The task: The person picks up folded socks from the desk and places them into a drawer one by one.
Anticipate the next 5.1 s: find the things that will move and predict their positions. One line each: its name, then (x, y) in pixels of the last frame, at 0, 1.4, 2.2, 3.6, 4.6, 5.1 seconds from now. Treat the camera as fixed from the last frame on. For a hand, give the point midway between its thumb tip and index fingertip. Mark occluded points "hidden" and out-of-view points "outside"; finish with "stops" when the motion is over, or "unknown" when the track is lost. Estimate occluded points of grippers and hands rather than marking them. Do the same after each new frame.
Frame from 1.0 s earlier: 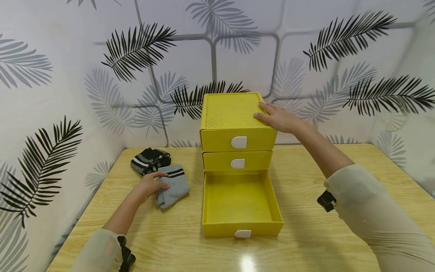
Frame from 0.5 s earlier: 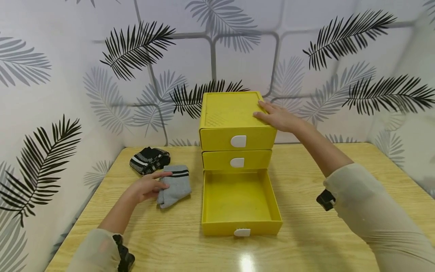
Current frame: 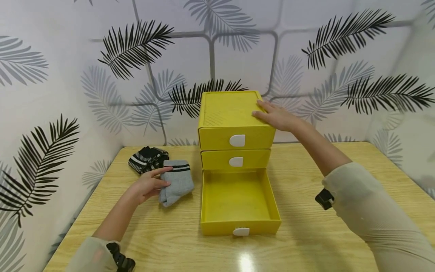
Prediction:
gray socks with black stripes: (177, 182) (209, 200) (239, 194) (253, 198) stops
left hand: (175, 171) (204, 186) (231, 182) (244, 186) (175, 159) (169, 156)

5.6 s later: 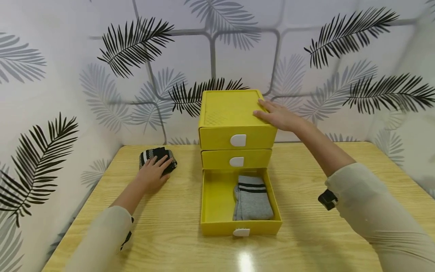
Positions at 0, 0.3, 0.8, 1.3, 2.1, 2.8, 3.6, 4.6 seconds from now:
black and white patterned socks: (158, 159) (165, 165) (164, 164) (166, 165) (168, 169) (166, 170) (168, 174) (171, 177)
left hand: (176, 164) (176, 177) (185, 164) (184, 171) (173, 164) (173, 164) (173, 166) (176, 168)

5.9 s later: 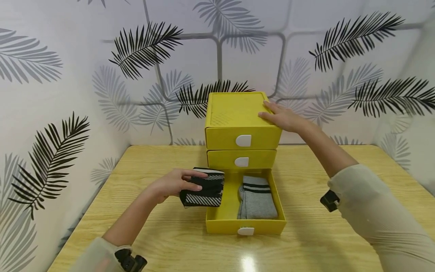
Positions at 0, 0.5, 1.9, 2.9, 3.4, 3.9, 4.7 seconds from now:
black and white patterned socks: (204, 188) (225, 192) (228, 196) stops
yellow drawer with white handle: (244, 203) (244, 203) (244, 203) (244, 203) (244, 203) (243, 196) (241, 185)
left hand: (206, 178) (224, 183) (221, 175) (254, 225) (251, 219) (248, 207) (246, 189)

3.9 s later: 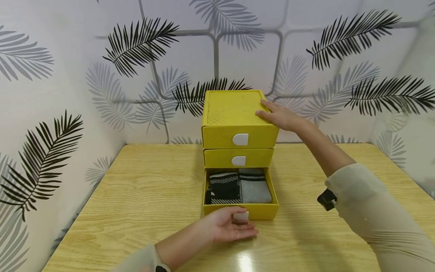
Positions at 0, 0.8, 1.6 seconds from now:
yellow drawer with white handle: (241, 195) (238, 184) (237, 175)
left hand: (246, 206) (243, 188) (242, 175)

